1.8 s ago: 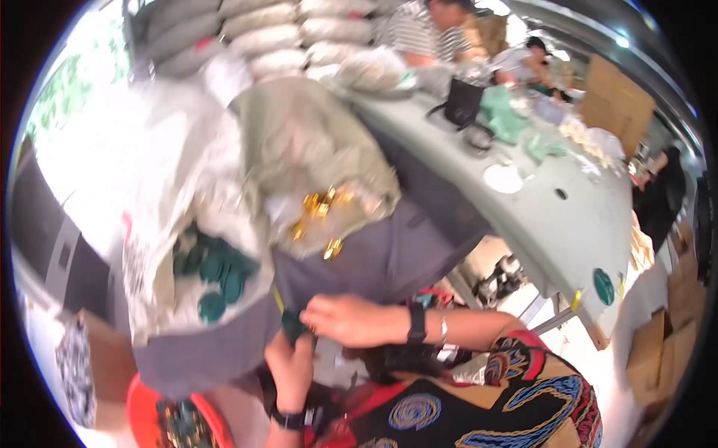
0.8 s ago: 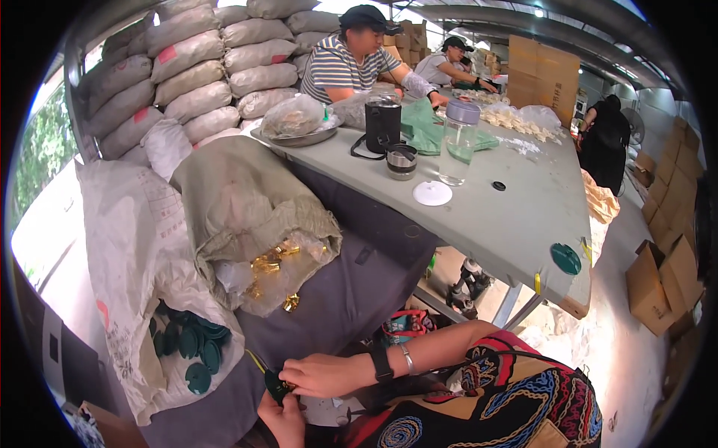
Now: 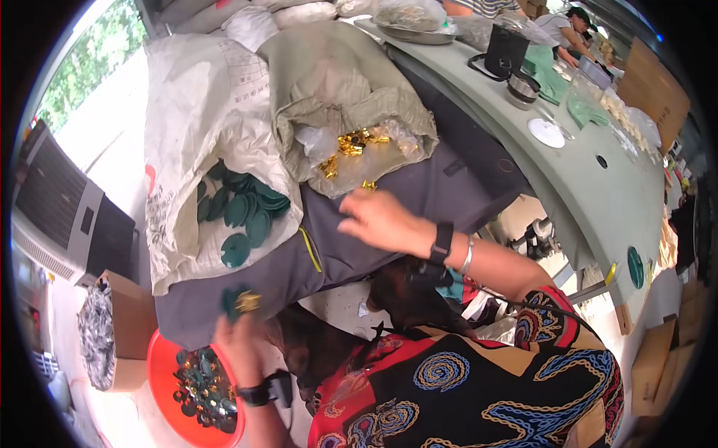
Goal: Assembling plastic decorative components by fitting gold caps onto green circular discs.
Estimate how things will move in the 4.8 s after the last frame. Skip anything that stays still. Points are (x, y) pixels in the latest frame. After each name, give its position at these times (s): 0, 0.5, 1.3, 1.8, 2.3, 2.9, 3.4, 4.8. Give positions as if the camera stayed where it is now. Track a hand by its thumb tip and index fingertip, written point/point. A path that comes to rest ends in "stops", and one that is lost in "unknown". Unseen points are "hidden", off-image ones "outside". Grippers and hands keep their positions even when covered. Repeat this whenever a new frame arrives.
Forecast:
green plastic disc: (232, 304) outside hidden hidden hidden hidden hidden hidden
gold cap: (249, 302) outside hidden hidden hidden hidden hidden hidden
left hand: (243, 315)/(245, 308) outside (156, 371)/(157, 365) unknown
right hand: (342, 228)/(346, 212) (378, 184)/(374, 181) (373, 211)/(375, 200) (364, 220)/(368, 209) (359, 221)/(367, 209) (357, 220)/(366, 218) (364, 221)/(368, 214) (377, 218)/(374, 206)

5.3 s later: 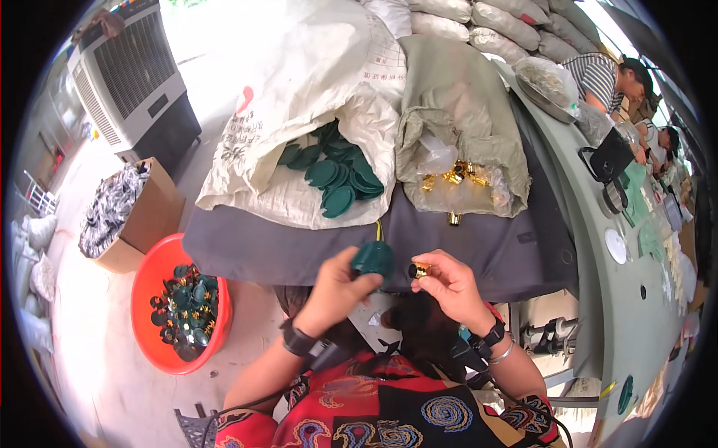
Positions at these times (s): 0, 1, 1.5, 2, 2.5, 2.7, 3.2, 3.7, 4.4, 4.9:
green plastic disc: (374, 262) (398, 277) (208, 264) hidden hidden hidden hidden hidden hidden hidden
gold cap: (418, 270) (410, 286) (220, 255) hidden hidden hidden hidden hidden hidden hidden
green plastic disc: (338, 200) (338, 200) (338, 200) (338, 200) (361, 231) (378, 266) (384, 277) (413, 277) (165, 267) hidden
gold cap: (453, 218) (453, 218) (453, 218) (454, 228) (423, 260) (402, 269) (401, 281) (265, 277) (157, 264) hidden
left hand: (376, 275)/(374, 260) (394, 299)/(396, 284) (221, 269)/(219, 258) (282, 231)/(275, 215) (355, 245)/(353, 253) (377, 277)/(383, 278) (388, 290)/(385, 284) (422, 311)/(413, 296) (162, 263)/(175, 256) (343, 211)/(334, 201)
right hand: (422, 278)/(416, 260) (408, 293)/(407, 278) (445, 235)/(446, 210) (455, 235)/(455, 224) (425, 271)/(422, 253) (403, 279)/(399, 257) (408, 287)/(398, 270) (435, 285)/(424, 271) (464, 237)/(461, 235) (449, 237)/(450, 234)

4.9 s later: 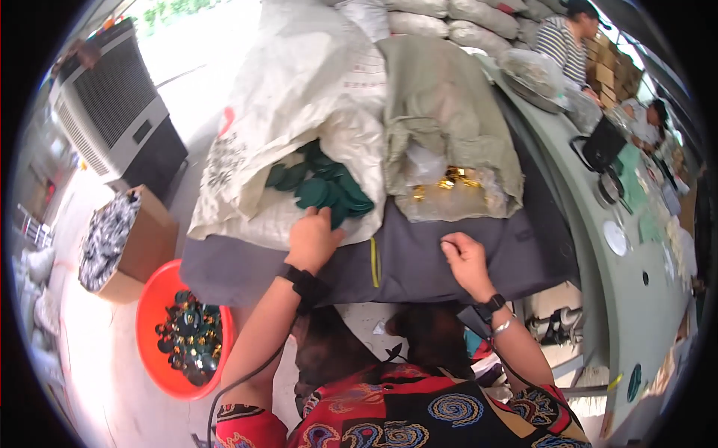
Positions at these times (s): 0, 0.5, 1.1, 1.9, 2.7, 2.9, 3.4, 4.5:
green plastic disc: (319, 204) (340, 235) (338, 232) (394, 299) (178, 294) hidden hidden hidden
gold cap: hidden hidden (433, 197) (412, 304) (172, 285) hidden hidden hidden
green plastic disc: hidden hidden hidden hidden hidden hidden (316, 200) (329, 230)
left hand: (336, 229)/(326, 219) (343, 247)/(335, 246) (339, 244)/(335, 239) (398, 318)/(392, 316) (174, 298)/(178, 292) (212, 262)/(207, 249) (308, 218)/(311, 205) (331, 249)/(327, 229)
right hand: (445, 244)/(446, 241) (431, 203)/(426, 195) (425, 204)/(430, 190) (412, 314)/(411, 295) (447, 256)/(443, 253) (453, 245)/(452, 245) (444, 249)/(444, 247) (432, 156)/(438, 146)

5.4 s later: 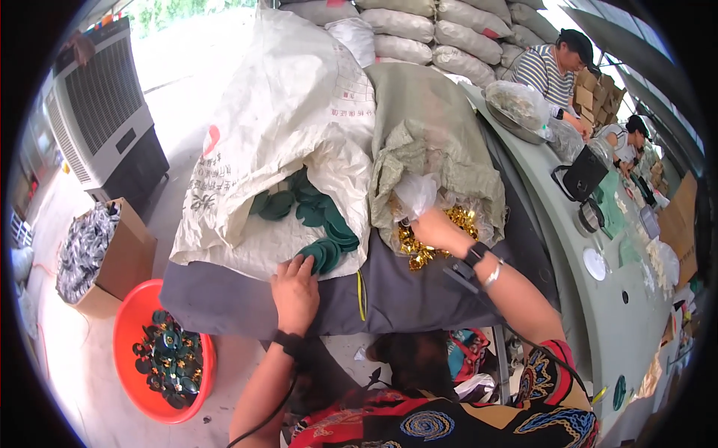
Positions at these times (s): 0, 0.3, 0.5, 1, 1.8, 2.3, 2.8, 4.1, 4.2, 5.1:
green plastic disc: (312, 259) (313, 260) (313, 260) (310, 258) (304, 258) (297, 269) (310, 290) (199, 316) (177, 318) hidden
gold cap: hidden hidden hidden hidden (437, 271) (430, 284) (452, 287) (214, 315) (191, 315) hidden
gold cap: hidden hidden hidden hidden hidden hidden hidden (434, 282) (434, 282) (432, 307)
left hand: (312, 278)/(310, 259) (314, 279)/(311, 259) (314, 278)/(311, 259) (310, 275)/(308, 257) (303, 273)/(299, 261) (299, 282)/(293, 280) (318, 301)/(320, 297) (210, 334)/(211, 329) (190, 332)/(190, 326) (318, 264)/(317, 267)
right hand: (406, 222)/(405, 215) (390, 192)/(390, 184) (386, 197)/(388, 192) (407, 228)/(408, 220) (436, 281)/(442, 280) (432, 295)/(440, 285) (447, 300)/(450, 282) (421, 294)/(429, 275) (427, 290)/(434, 272) (433, 315)/(432, 301)

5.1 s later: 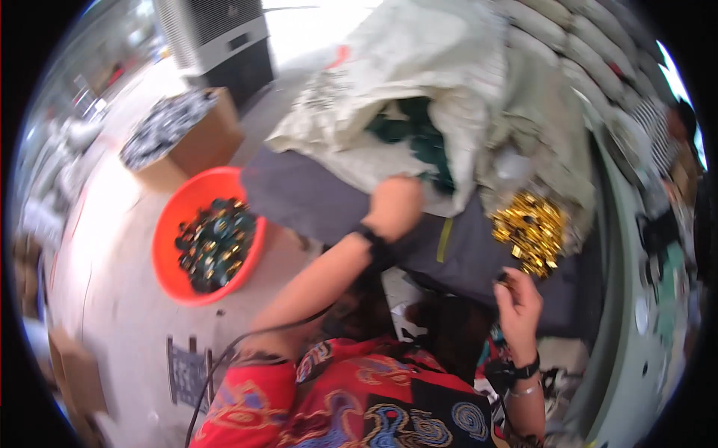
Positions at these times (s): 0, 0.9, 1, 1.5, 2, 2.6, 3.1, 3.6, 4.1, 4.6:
green plastic disc: (424, 179) (458, 277) (459, 276) (377, 228) hidden hidden hidden hidden hidden hidden
gold cap: (504, 278) (468, 286) (465, 286) (385, 244) hidden hidden hidden hidden hidden hidden
gold cap: hidden hidden hidden hidden (513, 264) (519, 253) (519, 252) (515, 249) (506, 262) (509, 265)
left hand: (414, 196)/(411, 199) (453, 295)/(447, 291) (450, 298)/(449, 292) (365, 251)/(368, 246) (248, 201)/(246, 183) (438, 177)/(446, 164) (410, 176)/(418, 151) (389, 156)/(396, 139) (398, 178)/(399, 157) (399, 196)/(398, 177)
right hand: (501, 286)/(506, 272) (466, 298)/(472, 275) (464, 300)/(469, 277) (471, 270)/(478, 262) (508, 271)/(514, 259) (492, 267)/(499, 259) (492, 267)/(497, 261) (491, 260)/(496, 254) (502, 270)/(512, 258) (506, 271)/(514, 259)

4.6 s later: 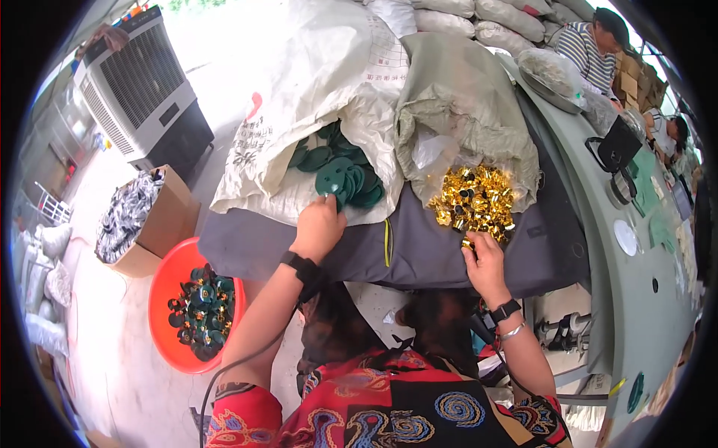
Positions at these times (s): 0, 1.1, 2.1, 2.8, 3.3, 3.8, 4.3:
green plastic disc: (332, 185) (383, 298) (318, 295) hidden hidden hidden hidden
gold cap: (467, 243) (406, 294) (329, 286) hidden hidden hidden hidden
green plastic disc: hidden (332, 182) (332, 182) (332, 182) (324, 183) (380, 256) (398, 273)
gold cap: hidden hidden hidden (462, 216) (454, 228) (416, 261) (412, 278)
left hand: (339, 217)/(332, 200) (385, 288)/(390, 283) (308, 278)/(313, 274) (283, 214)/(286, 197) (320, 196)/(316, 176) (381, 273)/(385, 255) (398, 291)/(394, 280)
right hand: (466, 250)/(469, 235) (407, 304)/(403, 282) (411, 269)/(415, 258) (463, 230)/(461, 215) (453, 238)/(456, 222) (421, 270)/(417, 255) (413, 287)/(410, 271)

